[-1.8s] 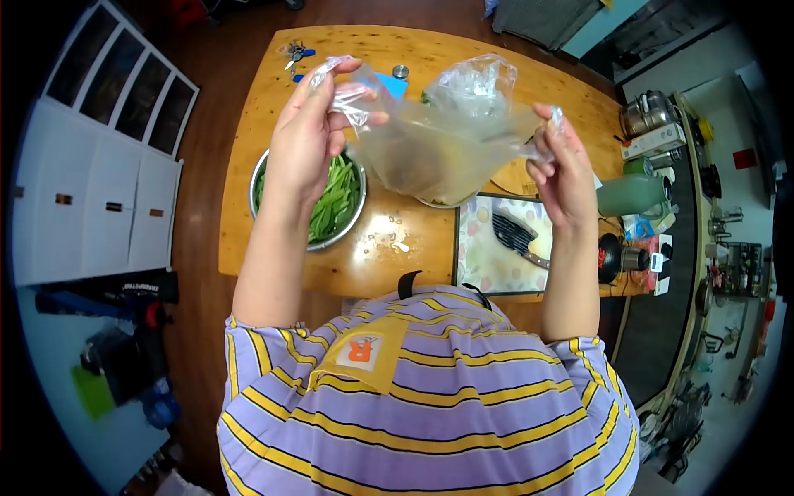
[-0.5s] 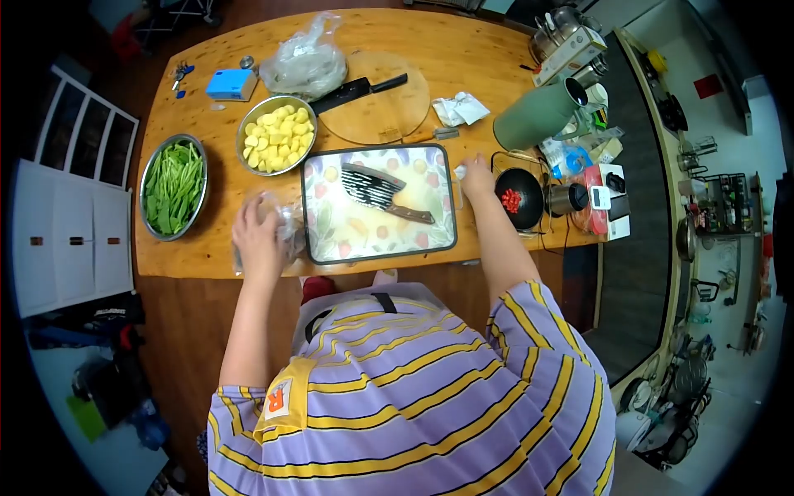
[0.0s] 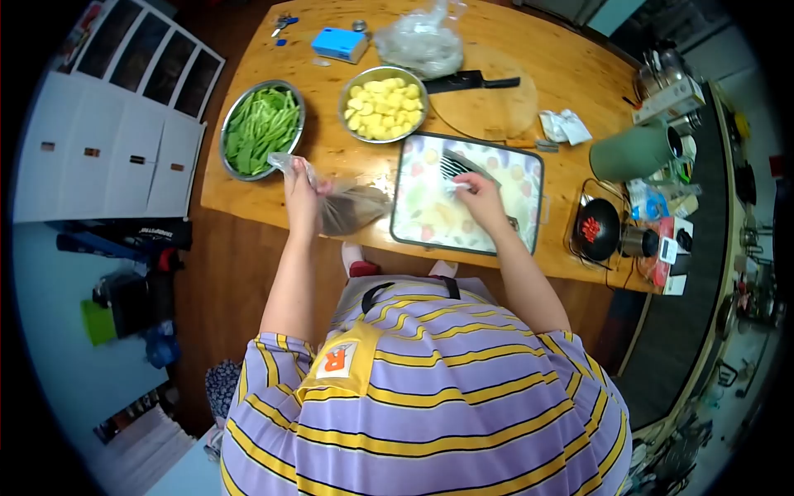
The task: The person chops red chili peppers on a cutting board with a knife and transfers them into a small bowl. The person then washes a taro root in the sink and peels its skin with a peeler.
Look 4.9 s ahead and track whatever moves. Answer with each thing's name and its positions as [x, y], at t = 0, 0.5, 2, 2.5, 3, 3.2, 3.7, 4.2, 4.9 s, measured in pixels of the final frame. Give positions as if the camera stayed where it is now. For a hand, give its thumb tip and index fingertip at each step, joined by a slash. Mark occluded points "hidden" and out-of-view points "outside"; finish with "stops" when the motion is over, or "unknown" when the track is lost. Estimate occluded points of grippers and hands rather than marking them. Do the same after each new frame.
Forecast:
clear plastic bag: [341, 205] [253, 214] [221, 214] [240, 209] [260, 201] [260, 187] [274, 152] [312, 159] [333, 176]
brown taro root: [351, 208] [250, 217] [210, 213] [231, 210] [254, 205] [252, 192] [265, 154] [307, 162] [331, 179]
small crumpled white tissue: [457, 186] [355, 173] [278, 174] [311, 151] [344, 158] [341, 196] [329, 189] [334, 227] [529, 193]
left hand: [297, 161]/[309, 163] [223, 185]/[235, 187] [197, 190]/[207, 190] [210, 182]/[224, 177] [230, 161]/[244, 156] [231, 147]/[246, 146] [243, 108]/[251, 114] [284, 119]/[293, 125] [364, 199]/[350, 173]
right hand: [457, 190]/[454, 184] [378, 178]/[375, 168] [298, 177]/[303, 178] [332, 160]/[327, 152] [365, 172]/[362, 158] [359, 215]/[354, 199] [335, 195]/[341, 202] [359, 240]/[349, 231] [533, 179]/[528, 178]

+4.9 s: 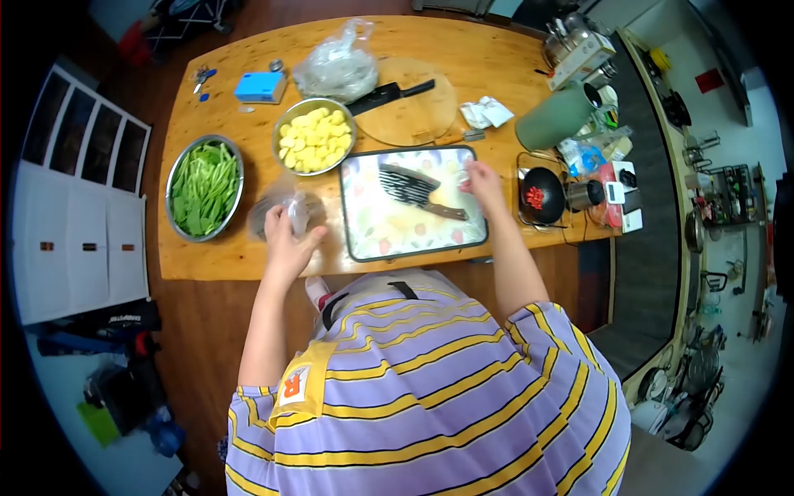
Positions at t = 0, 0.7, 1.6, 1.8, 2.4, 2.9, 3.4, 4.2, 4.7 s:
clear plastic bag: [285, 213] [289, 217] [278, 213] [278, 209] [301, 220] stops
brown taro root: [285, 216] [282, 225] [215, 229] [209, 219] [239, 222] [239, 222] [239, 222] [262, 214] [268, 218]
small crumpled white tissue: [468, 181] [434, 197] [254, 149] [265, 121] hidden hidden hidden hidden hidden
left hand: [320, 228]/[301, 207] [301, 227]/[295, 226] [194, 245]/[194, 236] [199, 234]/[196, 220] [224, 247]/[226, 221] [240, 244]/[236, 217] [255, 250]/[242, 235] [273, 245]/[250, 200] [288, 249]/[254, 208]
right hand: [468, 168]/[464, 168] [429, 189]/[429, 184] [257, 150]/[259, 141] [269, 124]/[273, 114] [293, 230]/[292, 228] [313, 239]/[283, 207] [326, 240]/[319, 198] [327, 220]/[311, 184] [296, 228]/[284, 191]

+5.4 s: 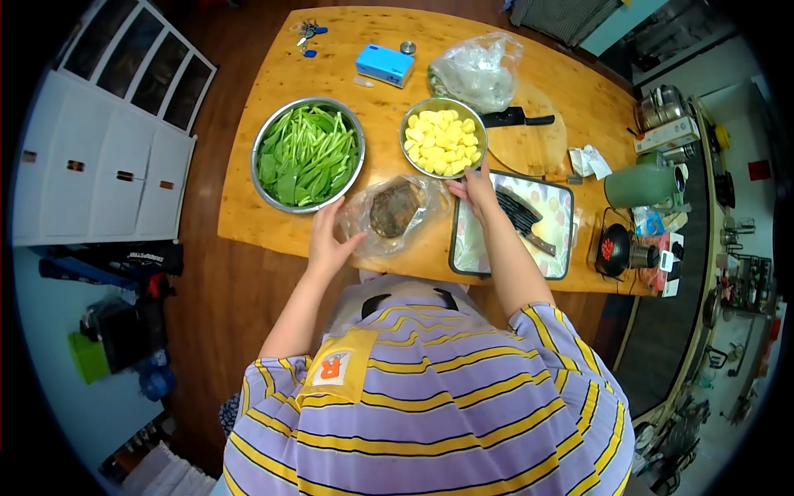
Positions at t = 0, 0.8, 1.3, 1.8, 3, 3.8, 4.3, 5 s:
clear plastic bag: [393, 213] [396, 221] [396, 221] [396, 221] [413, 215] [432, 210] [443, 212] [441, 209]
brown taro root: [393, 208] [393, 208] [393, 208] [393, 208] [404, 205] [430, 211] [448, 211] [441, 208]
steel bowl of leafy greens: [308, 155] [308, 155] [308, 155] [295, 166] [280, 179] stops
metal bowl of potato chunks: [443, 139] [405, 119] [388, 105] [361, 101] [319, 97] stops
left hand: [363, 236]/[342, 197] [282, 208]/[285, 214] [284, 202]/[287, 199] [270, 212]/[272, 210] [394, 222]/[390, 198] [420, 242]/[418, 181] [444, 219]/[447, 209] [475, 235]/[494, 215]
right hand: [465, 166]/[478, 157] [424, 143]/[436, 132] [403, 135]/[418, 121] [375, 127]/[391, 112] [428, 213]/[446, 189] [485, 223]/[485, 192] [547, 223]/[544, 216] [552, 219]/[547, 216]

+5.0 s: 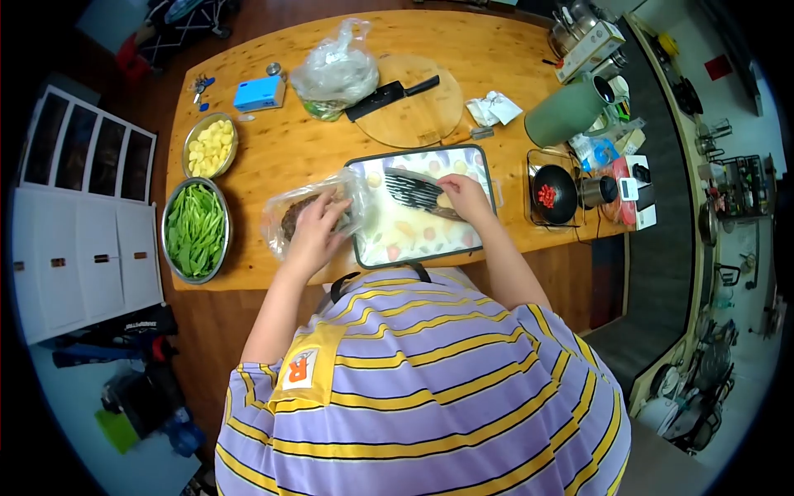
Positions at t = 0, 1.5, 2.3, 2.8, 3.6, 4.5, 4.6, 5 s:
clear plastic bag: [316, 215] [320, 214] [315, 222] [300, 223] [292, 228] stops
peeler with orange handle: [469, 134] hidden [359, 179] [333, 235] [266, 308] [292, 336] [297, 332] [306, 308]
left hand: [338, 233]/[347, 207] [293, 221]/[291, 212] [281, 214]/[284, 204] [274, 246]/[278, 239] [259, 289]/[265, 285] [259, 294]/[264, 289] [254, 288]/[258, 282] [238, 283]/[242, 278]
right hand: [445, 186]/[441, 184] [454, 135]/[450, 131] [363, 214]/[364, 215] [313, 274]/[308, 240] [240, 343]/[242, 312] [263, 357]/[268, 333] [267, 354]/[271, 330] [270, 340]/[273, 312]

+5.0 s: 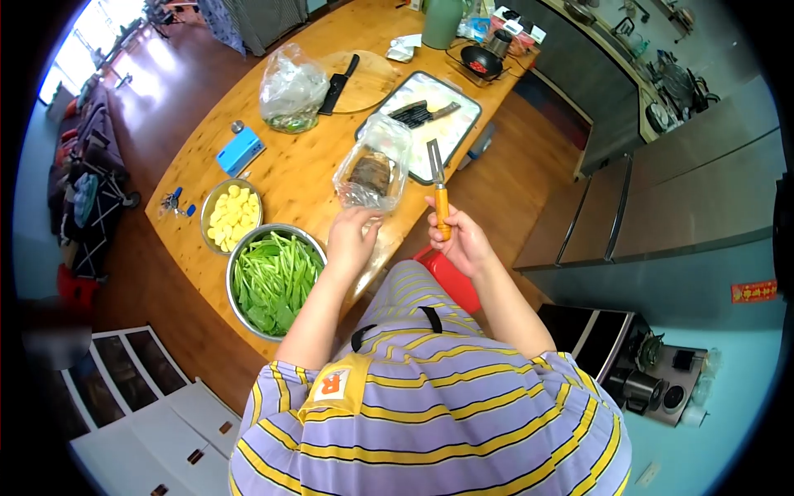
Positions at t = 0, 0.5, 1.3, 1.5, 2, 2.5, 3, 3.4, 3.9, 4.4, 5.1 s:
clear plastic bag: [373, 167] [365, 172] [377, 166] [375, 167] [374, 169] [382, 172] [384, 179] [395, 183] [394, 184] [378, 184] [380, 195]
brown taro root: [372, 172] [372, 172] [372, 172] [372, 172] [372, 172] [377, 165] [373, 174] [380, 174] [377, 183] [376, 187] [379, 194]
peeler with orange handle: [440, 190] [386, 131] [367, 141] [362, 143] [355, 133] [372, 130] [383, 137] [388, 143] [390, 144] [371, 135] [384, 153]
left hand: [376, 226]/[377, 217] [366, 194]/[365, 185] [368, 153]/[366, 147] [359, 161]/[356, 155] [351, 159]/[347, 152] [385, 166]/[371, 158] [395, 191]/[359, 159] [406, 182]/[367, 169] [401, 188]/[366, 185] [371, 193]/[348, 186] [399, 220]/[359, 207]
right hand: [448, 218]/[428, 201] [400, 151]/[379, 145] [388, 147]/[364, 150] [382, 147]/[359, 153] [377, 136]/[353, 141] [391, 135]/[378, 131] [400, 140]/[390, 133] [407, 144]/[396, 138] [406, 147]/[395, 141] [383, 141]/[376, 139] [394, 159]/[387, 150]

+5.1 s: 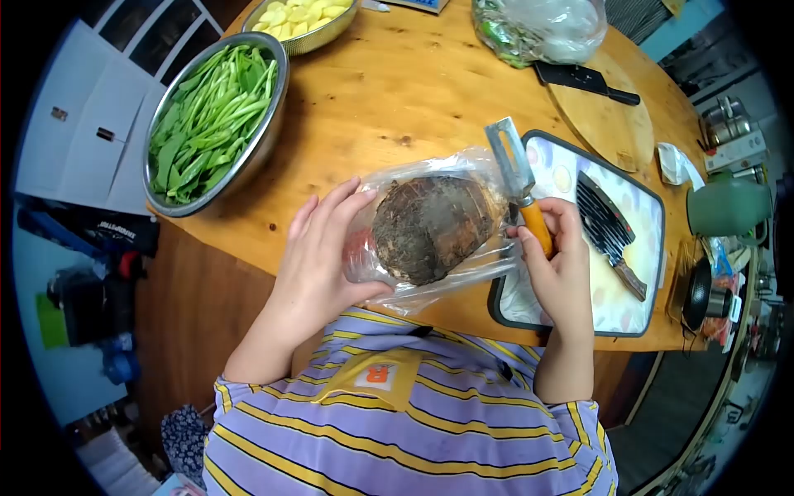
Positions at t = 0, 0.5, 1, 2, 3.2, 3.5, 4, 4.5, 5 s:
clear plastic bag: [432, 231] [473, 229] [485, 234] [439, 279] [547, 294] [547, 294] [547, 294] hidden hidden
brown taro root: [433, 227] [456, 221] [472, 210] [420, 161] [639, 203] [740, 278] hidden hidden hidden
peeler with orange handle: [526, 201] [562, 215] [549, 207] [567, 205] [581, 272] [581, 272] hidden hidden hidden
left hand: [387, 294]/[368, 194] [456, 290]/[454, 185] [480, 255]/[486, 155] [361, 271]/[356, 61] [692, 140]/[686, 154] [769, 252]/[760, 261] unknown
right hand: [522, 230]/[536, 206] [554, 244]/[571, 217] [549, 238]/[564, 215] [555, 245]/[562, 221] [658, 316]/[665, 282] [738, 368]/[738, 352] unknown

